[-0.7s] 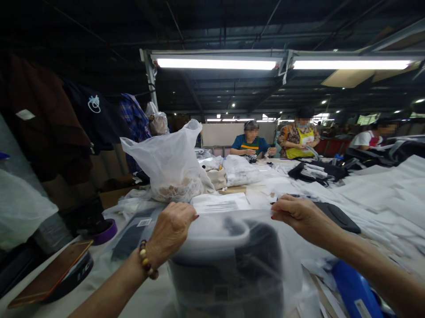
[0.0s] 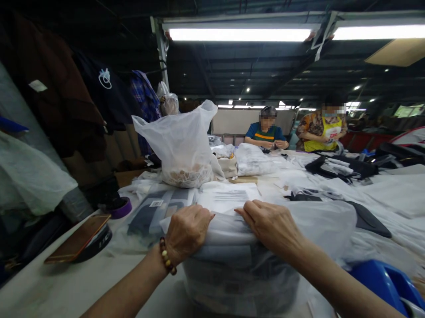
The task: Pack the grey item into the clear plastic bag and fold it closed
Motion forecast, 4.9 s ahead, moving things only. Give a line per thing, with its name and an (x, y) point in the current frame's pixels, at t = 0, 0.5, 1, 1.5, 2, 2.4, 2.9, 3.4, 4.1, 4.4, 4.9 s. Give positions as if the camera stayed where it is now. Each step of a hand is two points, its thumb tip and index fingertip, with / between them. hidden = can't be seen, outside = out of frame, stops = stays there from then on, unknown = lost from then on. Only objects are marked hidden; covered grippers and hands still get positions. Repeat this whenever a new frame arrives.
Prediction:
grey pouch in clear plastic bag: (239, 258) (238, 260) (241, 258) (244, 264) (252, 266) (253, 265) (258, 270) (254, 245) (236, 262) stops
left hand: (213, 214)/(205, 225) (207, 220)/(203, 229) (207, 207)/(201, 223) (226, 234)/(211, 243) (221, 218)/(210, 233) (241, 250)/(237, 214) (249, 266)/(255, 248) (238, 216)/(237, 220) outside outside outside
right hand: (239, 209)/(248, 215) (245, 218)/(246, 214) (259, 208)/(260, 219) (245, 217)/(254, 213) (262, 272)/(268, 244) (257, 257)/(270, 244) (271, 276)/(264, 252) (264, 219)/(266, 224) outside outside outside

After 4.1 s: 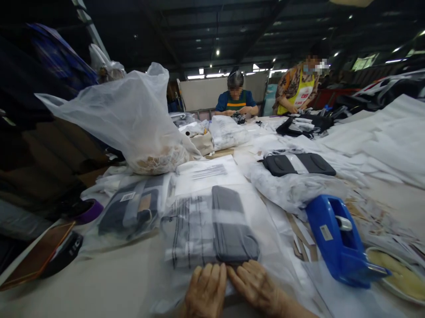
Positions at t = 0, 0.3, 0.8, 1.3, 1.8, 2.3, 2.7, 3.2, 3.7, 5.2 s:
left hand: (219, 285)/(225, 269) (220, 288)/(231, 268) (222, 290)/(230, 273) (226, 288)/(228, 280) (225, 286)/(226, 287) (228, 287)/(227, 290) (229, 287)/(228, 294) (229, 297)/(227, 293) (221, 296)/(224, 295) (216, 252)/(218, 259)
right hand: (238, 277)/(228, 275) (239, 282)/(230, 277) (243, 289)/(237, 291) (282, 242)/(286, 255) (290, 241)/(296, 253) (291, 239)/(298, 249) (287, 236)/(290, 239) (237, 257)/(224, 249) (235, 256)/(223, 249) (237, 253)/(242, 259)

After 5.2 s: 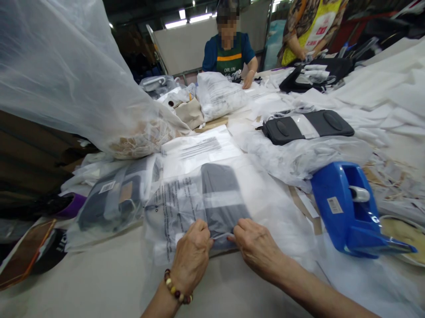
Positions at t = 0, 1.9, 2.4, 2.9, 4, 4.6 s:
right hand: (231, 237)/(237, 243) outside/(409, 268) (397, 265)/(398, 280) (257, 267)/(266, 279) (226, 256)/(209, 244) (231, 253)/(211, 244)

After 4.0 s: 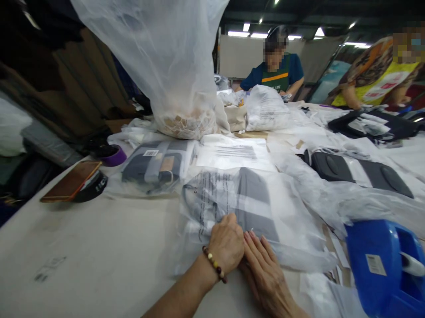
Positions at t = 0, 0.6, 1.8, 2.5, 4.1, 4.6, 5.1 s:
grey pouch in clear plastic bag: (234, 210) (231, 209) (230, 210) (231, 211) hidden hidden (222, 214)
left hand: (233, 237)/(239, 243) (170, 245)/(170, 239) (167, 261)/(184, 256) (169, 234)/(167, 253) unknown
right hand: (251, 262)/(241, 244) (253, 263)/(242, 244) (251, 263)/(241, 245) (251, 262)/(241, 245) outside outside (240, 273)/(241, 286)

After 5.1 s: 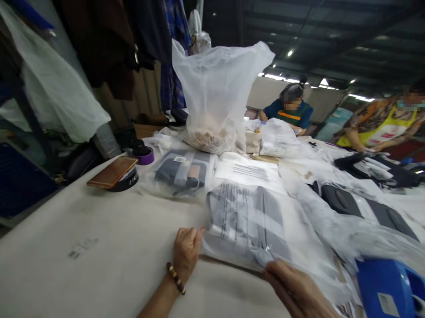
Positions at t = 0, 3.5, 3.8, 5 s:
grey pouch in clear plastic bag: (251, 223) hidden (261, 225) hidden
right hand: (270, 277)/(270, 290) outside outside unknown

